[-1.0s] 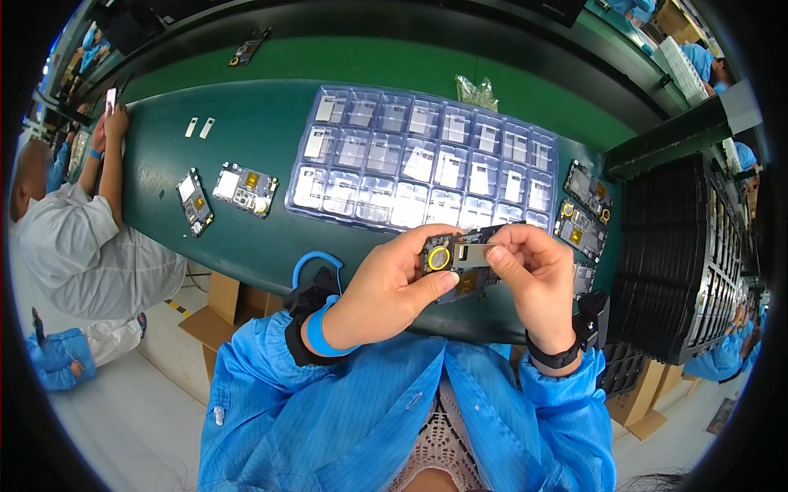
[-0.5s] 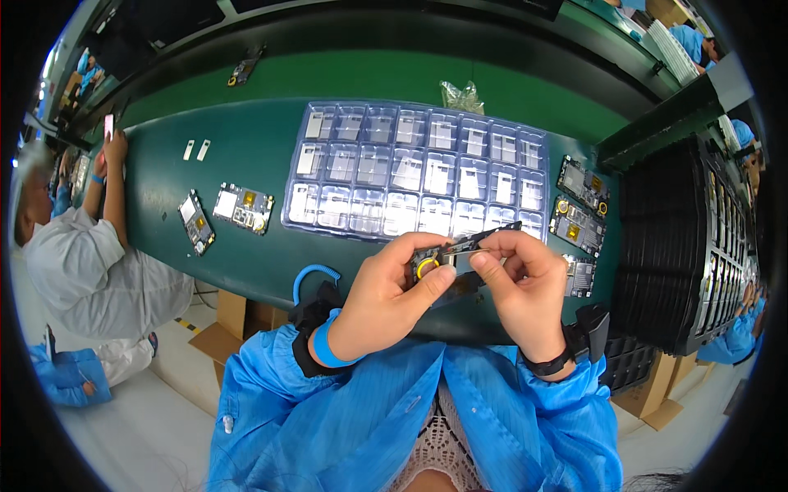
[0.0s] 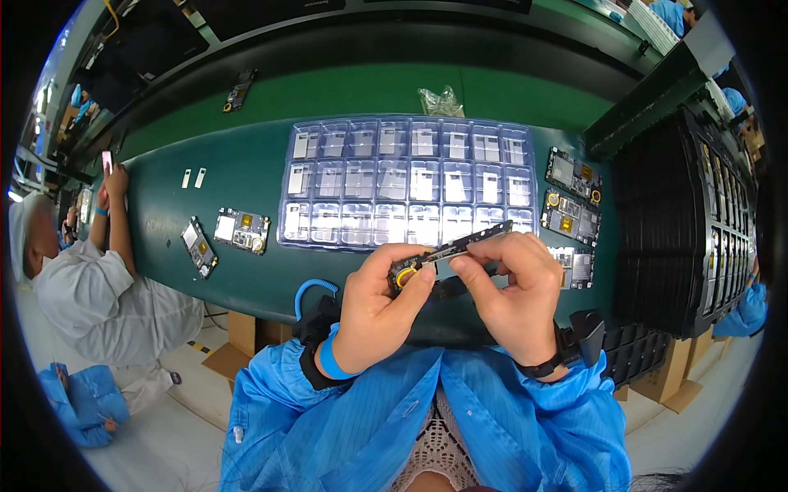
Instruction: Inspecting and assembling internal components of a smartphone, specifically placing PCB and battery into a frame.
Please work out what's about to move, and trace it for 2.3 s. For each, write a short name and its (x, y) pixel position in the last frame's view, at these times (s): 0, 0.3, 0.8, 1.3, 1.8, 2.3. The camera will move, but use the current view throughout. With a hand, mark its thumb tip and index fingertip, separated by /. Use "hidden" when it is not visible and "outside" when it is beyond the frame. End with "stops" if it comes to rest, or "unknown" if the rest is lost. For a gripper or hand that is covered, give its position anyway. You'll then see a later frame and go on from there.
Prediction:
smartphone circuit board with yellow ring and metal shield: (451, 255) (451, 262) (454, 276) (469, 268) (579, 298) (760, 222)
left hand: (428, 275)/(426, 255) (429, 276)/(427, 256) (429, 279)/(426, 264) (449, 266)/(443, 246) (470, 269)/(469, 211) (279, 118)/(269, 112)
right hand: (467, 261)/(478, 256) (469, 263)/(490, 243) (463, 270)/(479, 252) (480, 265)/(491, 241) (609, 302)/(605, 270) unknown

